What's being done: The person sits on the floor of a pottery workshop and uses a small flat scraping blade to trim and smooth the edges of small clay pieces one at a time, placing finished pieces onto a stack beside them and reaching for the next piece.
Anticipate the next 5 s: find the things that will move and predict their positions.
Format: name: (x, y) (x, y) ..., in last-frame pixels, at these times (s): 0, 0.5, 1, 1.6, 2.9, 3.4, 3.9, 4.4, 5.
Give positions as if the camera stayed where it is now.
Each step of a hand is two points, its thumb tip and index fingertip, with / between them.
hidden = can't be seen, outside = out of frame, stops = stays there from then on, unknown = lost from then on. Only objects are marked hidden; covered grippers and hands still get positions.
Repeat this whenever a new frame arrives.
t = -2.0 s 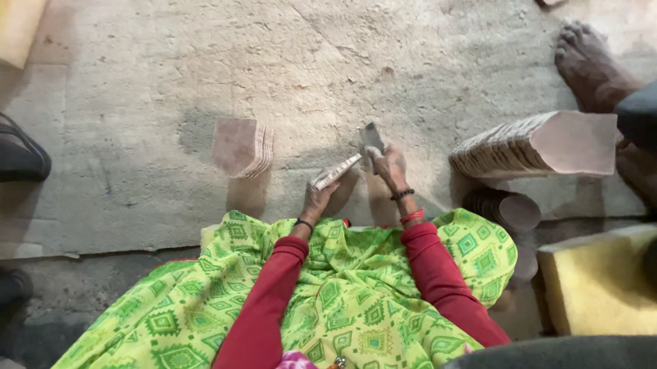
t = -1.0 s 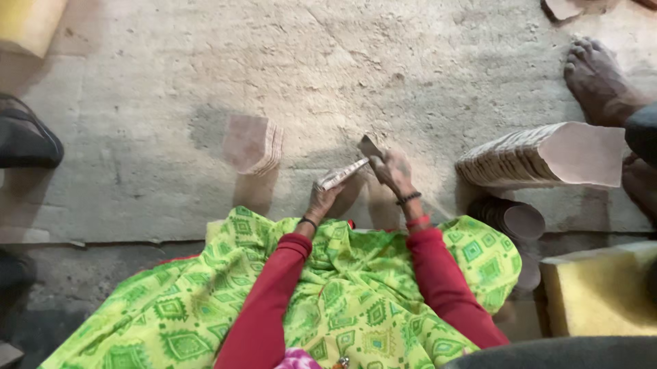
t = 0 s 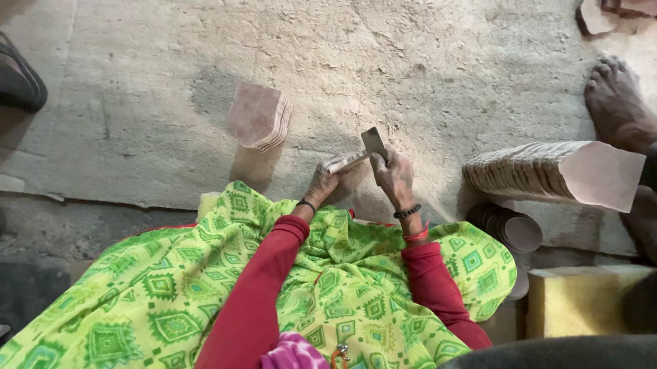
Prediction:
left hand: (348, 169)/(351, 159) (348, 169)/(352, 160) (349, 169)/(351, 161) (349, 167)/(353, 157) (355, 166)/(358, 156) (354, 165)/(356, 154) (356, 163)/(358, 156) (358, 163)/(360, 153) (362, 161)/(360, 151)

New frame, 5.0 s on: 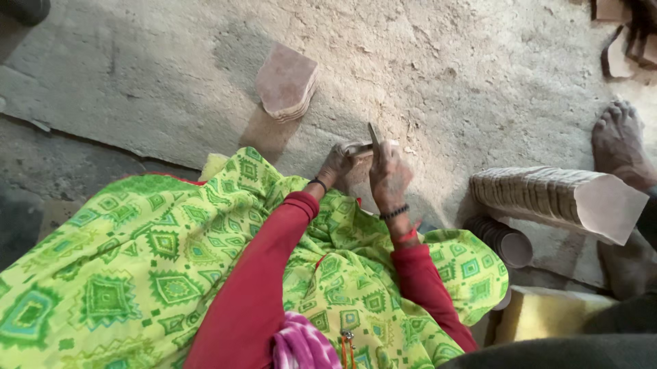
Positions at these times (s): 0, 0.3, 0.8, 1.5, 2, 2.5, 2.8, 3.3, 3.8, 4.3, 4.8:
flat metal scraping blade: (375, 140) (371, 134) (383, 138) (379, 127) (394, 132) (378, 126) (374, 136) (367, 141) (363, 136) (384, 142) (375, 146)
right hand: (377, 145)/(381, 147) (377, 146)/(381, 148) (383, 149)/(393, 153) (376, 141)/(382, 145) (389, 142)/(394, 148) (376, 141)/(382, 144) (377, 142)/(384, 143) (370, 149)/(376, 148) (367, 146)/(373, 151) (384, 149)/(393, 149) (374, 151)/(383, 154)

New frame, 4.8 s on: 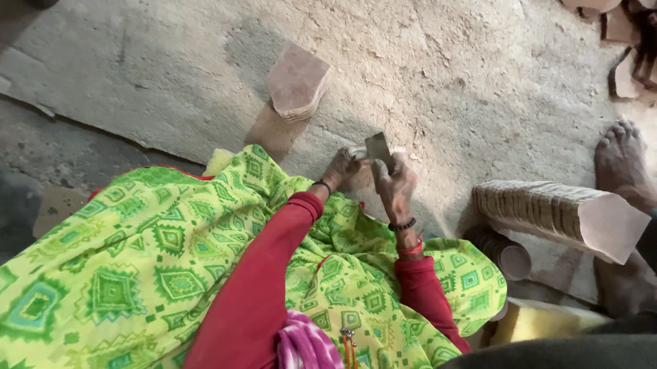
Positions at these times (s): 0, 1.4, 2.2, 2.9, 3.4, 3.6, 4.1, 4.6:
flat metal scraping blade: (379, 151) (378, 148) (403, 147) (397, 148) (415, 153) (400, 147) (396, 145) (389, 146)
small bunch of flat clay tiles: (359, 154) (358, 155) (375, 152) (380, 150) (379, 150) (374, 150) (366, 155) (363, 155)
left hand: (369, 157)/(370, 154) (364, 154)/(364, 153) (361, 150)/(363, 147) (383, 156)/(388, 150) (379, 153)/(387, 147) (377, 154)/(382, 149) (364, 163)/(370, 154) (355, 153)/(356, 153)
right hand: (378, 156)/(386, 159) (385, 157)/(387, 158) (404, 155)/(412, 156) (395, 152)/(405, 148) (408, 156)/(415, 157) (402, 154)/(408, 152) (393, 143)/(392, 158) (388, 147)/(392, 149)

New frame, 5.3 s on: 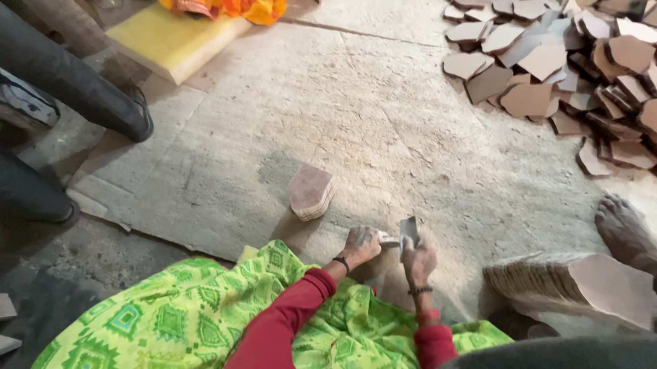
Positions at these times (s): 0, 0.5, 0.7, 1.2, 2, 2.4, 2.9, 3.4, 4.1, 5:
flat metal scraping blade: (409, 233) (415, 228) (400, 250) (398, 239) (380, 234) (382, 239) (384, 240) (394, 235) stops
small bunch of flat clay tiles: (386, 240) (383, 240) (381, 246) stops
left hand: (378, 239)/(382, 239) (372, 237)/(370, 239) (368, 245)/(368, 246) (371, 245)/(375, 239) (378, 250)/(387, 242) stops
right hand: (408, 232)/(417, 234) (410, 243)/(414, 240) (405, 262)/(405, 242) (396, 251)/(393, 242) (379, 258)/(374, 242) (385, 258)/(383, 242) (391, 252)/(389, 236) (396, 246)/(397, 242) (394, 243)/(402, 239) (401, 243)/(407, 234)

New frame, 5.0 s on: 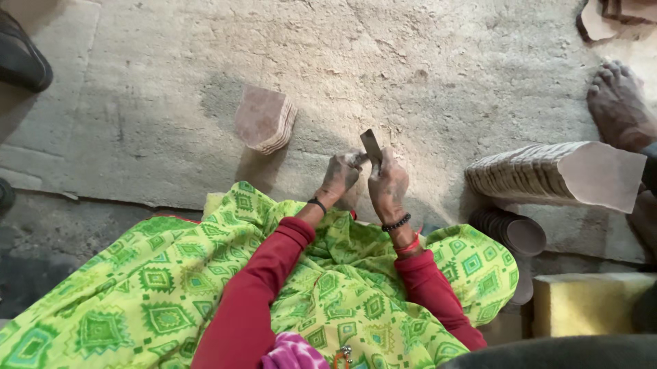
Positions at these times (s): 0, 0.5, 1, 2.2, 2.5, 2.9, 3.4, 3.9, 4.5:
flat metal scraping blade: (372, 148) (375, 147) (370, 151) (371, 152) (366, 150) (382, 139) (375, 135) (368, 136) (374, 143)
left hand: (359, 165)/(366, 156) (361, 161)/(367, 156) (366, 152)/(363, 155) (354, 172)/(360, 159) (358, 156)/(356, 153) (360, 162)/(366, 155) (356, 160)/(365, 151) (354, 155)/(360, 148) (360, 154)/(362, 148)
right hand: (381, 154)/(386, 144) (383, 153)/(385, 152) (376, 157)/(380, 156) (371, 155)/(369, 158) (371, 156)/(372, 154) (375, 150)/(376, 150) (372, 149)/(376, 148) (371, 151)/(379, 144) (370, 156)/(374, 153)

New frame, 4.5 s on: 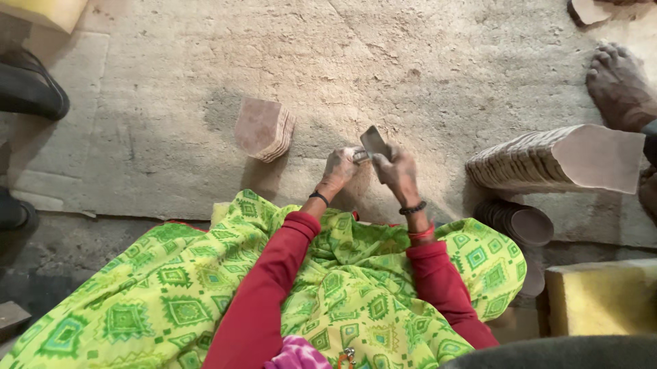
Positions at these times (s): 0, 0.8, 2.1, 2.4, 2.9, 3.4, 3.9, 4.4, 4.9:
flat metal scraping blade: (376, 145) (372, 146) (374, 137) (365, 154) (380, 151) (379, 147) (376, 147) (360, 153) (372, 150)
small bunch of flat clay tiles: (359, 156) (358, 157) (359, 156) (350, 162) (359, 158) (361, 163) (353, 160) (346, 166) (352, 168)
left hand: (363, 157)/(365, 151) (364, 158)/(365, 154) (363, 154)/(365, 152) (361, 160)/(356, 165) (357, 164)/(366, 153) (360, 164)/(366, 155) (360, 165)/(361, 152) (352, 165)/(355, 160) (346, 169)/(357, 158)

